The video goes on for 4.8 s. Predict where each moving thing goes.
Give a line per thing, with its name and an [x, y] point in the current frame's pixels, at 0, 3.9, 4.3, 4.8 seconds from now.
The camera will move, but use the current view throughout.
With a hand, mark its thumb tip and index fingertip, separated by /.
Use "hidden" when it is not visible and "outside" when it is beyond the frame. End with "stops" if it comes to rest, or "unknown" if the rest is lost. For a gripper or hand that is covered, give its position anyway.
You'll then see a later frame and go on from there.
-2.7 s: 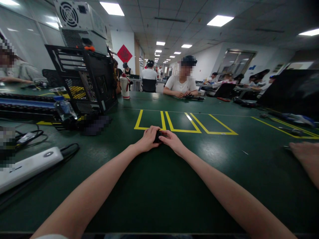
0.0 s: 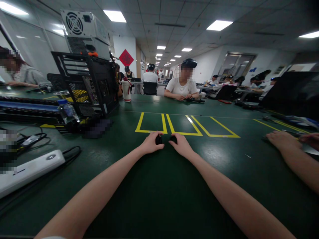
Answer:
black computer mouse body: [159, 139] [71, 185] [140, 150] [156, 136]
black mouse top cover: [173, 139] [239, 194] [175, 167] [161, 135]
left hand: [164, 146]/[164, 135] [86, 184]/[90, 173] [144, 157]/[144, 148] [161, 140]/[160, 132]
right hand: [170, 141]/[171, 136] [227, 190]/[226, 184] [170, 169]/[166, 164] [157, 134]/[157, 132]

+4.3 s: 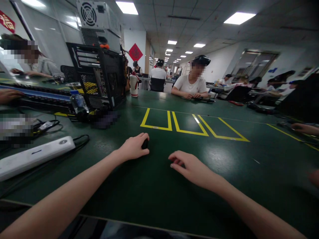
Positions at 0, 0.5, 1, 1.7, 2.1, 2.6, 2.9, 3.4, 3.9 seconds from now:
black computer mouse body: [145, 143] [161, 131] [161, 134] stops
black mouse top cover: [178, 162] [165, 131] stops
left hand: [148, 150]/[148, 142] [165, 136]/[165, 127] [163, 141]/[166, 126] [163, 142]/[165, 127] [164, 144]/[168, 128] [163, 142]/[168, 126] [161, 142]/[166, 129] stops
right hand: [173, 164]/[169, 159] [162, 129]/[162, 128] [163, 135]/[163, 129] [164, 134]/[164, 130] [163, 138]/[164, 133] [163, 138]/[164, 131] [163, 137]/[164, 132] [163, 136]/[163, 131] [164, 133]/[164, 131]

